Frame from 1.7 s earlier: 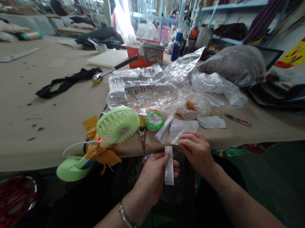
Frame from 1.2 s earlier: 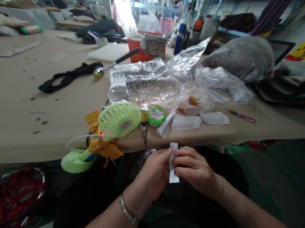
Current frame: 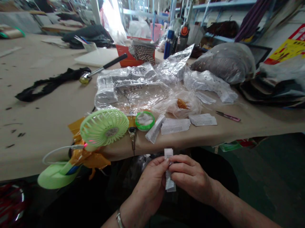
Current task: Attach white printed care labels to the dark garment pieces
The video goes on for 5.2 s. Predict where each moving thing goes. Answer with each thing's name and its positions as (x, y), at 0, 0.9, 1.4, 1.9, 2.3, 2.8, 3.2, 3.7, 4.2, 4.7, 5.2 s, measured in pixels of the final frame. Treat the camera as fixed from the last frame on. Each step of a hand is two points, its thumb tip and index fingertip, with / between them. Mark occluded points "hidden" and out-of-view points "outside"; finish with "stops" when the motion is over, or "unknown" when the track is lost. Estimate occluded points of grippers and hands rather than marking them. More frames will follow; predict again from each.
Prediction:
bunch of white care labels: (169, 170) (168, 172) (166, 173) (160, 172) (157, 173) (156, 174) (160, 182) (153, 187) (153, 197) (145, 189) (141, 191)
left hand: (175, 160)/(176, 160) (174, 159)/(173, 162) (171, 161)/(171, 163) (171, 167)/(171, 164) (164, 165)/(164, 163) (162, 161)/(162, 164) (165, 167)/(169, 171) (161, 173)/(165, 180) (162, 184)/(166, 190) (155, 176)/(157, 184) (150, 177)/(152, 185)
right hand: (174, 177)/(173, 182) (194, 138)/(198, 122) (205, 137)/(203, 136) (166, 184)/(163, 190) (164, 185)/(160, 190) (163, 186)/(156, 188) (165, 162)/(165, 160) (158, 168)/(159, 168) (159, 187)/(150, 181) (154, 175)/(146, 162) (149, 174)/(141, 166)

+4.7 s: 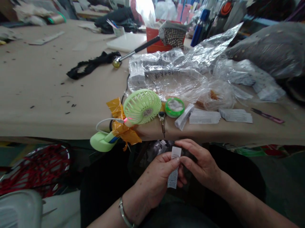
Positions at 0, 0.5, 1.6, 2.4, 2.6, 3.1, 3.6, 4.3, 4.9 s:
bunch of white care labels: (174, 168) (169, 168) (165, 167) (166, 162) (165, 150) (164, 149) (163, 149) hidden hidden
left hand: (184, 158)/(185, 166) (179, 158)/(180, 165) (174, 156)/(176, 162) (174, 152)/(177, 159) (170, 149)/(174, 153) (162, 143)/(166, 146) (162, 140)/(167, 143) (162, 146)/(164, 140) (171, 153)/(174, 152)
right hand: (182, 158)/(175, 145) (177, 156)/(169, 147) (172, 155)/(165, 146) (169, 148)/(171, 152) (170, 145)/(171, 149) (168, 141)/(168, 145) (168, 139)/(167, 142) (179, 124)/(174, 118) (184, 136)/(182, 126)

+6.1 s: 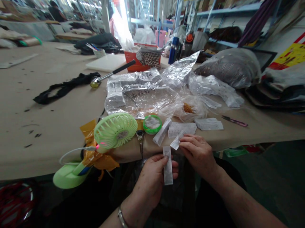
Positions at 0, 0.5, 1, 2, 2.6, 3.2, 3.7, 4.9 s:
bunch of white care labels: (168, 166) (173, 166) (176, 169) (176, 174) (166, 175) (172, 186) (173, 198) (156, 192)
white care label: (177, 140) (180, 147) hidden hidden hidden hidden hidden hidden
left hand: (170, 156)/(173, 157) (177, 157)/(179, 158) (185, 161)/(184, 161) (180, 162)/(182, 165) (173, 163)/(172, 165) (176, 172)/(182, 179) (180, 181)/(185, 191) (161, 176)/(166, 186)
right hand: (182, 146)/(180, 146) (184, 154)/(178, 154) (179, 177)/(175, 181) (206, 153)/(203, 152) (174, 189)/(169, 192) (181, 181)/(169, 160) (179, 188)/(168, 178) (159, 170)/(162, 173)

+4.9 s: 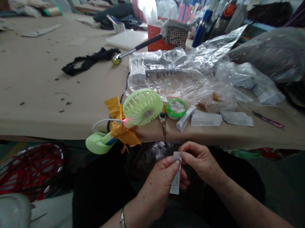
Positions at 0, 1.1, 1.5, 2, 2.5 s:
bunch of white care labels: (176, 173) (165, 151) (165, 148) hidden hidden
left hand: (182, 160)/(186, 169) (163, 144)/(167, 147) (163, 142)/(167, 145) (164, 154)/(164, 145) (164, 161)/(165, 160)
right hand: (180, 154)/(182, 158) (170, 142)/(169, 146) (169, 140)/(168, 145) (189, 130)/(179, 123) (190, 129)/(187, 132)

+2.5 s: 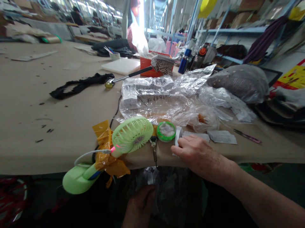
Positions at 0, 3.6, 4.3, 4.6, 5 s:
bunch of white care labels: hidden hidden hidden (180, 153) (178, 180)
fanned pile of white care labels: (222, 137) (219, 141) (226, 144) stops
right hand: (181, 153)/(178, 156) (224, 142)/(222, 131) (184, 161)/(183, 159) (186, 161)/(186, 165) (188, 198)/(186, 203)

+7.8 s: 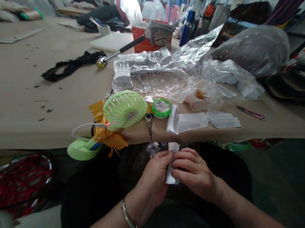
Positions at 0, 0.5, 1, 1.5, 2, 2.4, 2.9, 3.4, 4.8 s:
bunch of white care labels: (172, 164) (172, 171) (177, 188) (169, 179) (163, 178) (155, 157) (152, 152) (151, 151) hidden
left hand: (179, 153)/(178, 155) (178, 157)/(182, 163) (185, 173)/(191, 187) (177, 167)/(181, 176) (169, 163)/(173, 174) (159, 156)/(163, 160) (150, 146)/(155, 149) (149, 144)/(155, 147) (170, 152)/(173, 154)
right hand: (177, 172)/(172, 174) (185, 167)/(182, 155) (185, 181)/(175, 171) (176, 167)/(169, 154) (168, 159)/(169, 160) (158, 153)/(159, 158) (155, 145)/(154, 149) (155, 141)/(154, 146) (179, 137)/(179, 139)

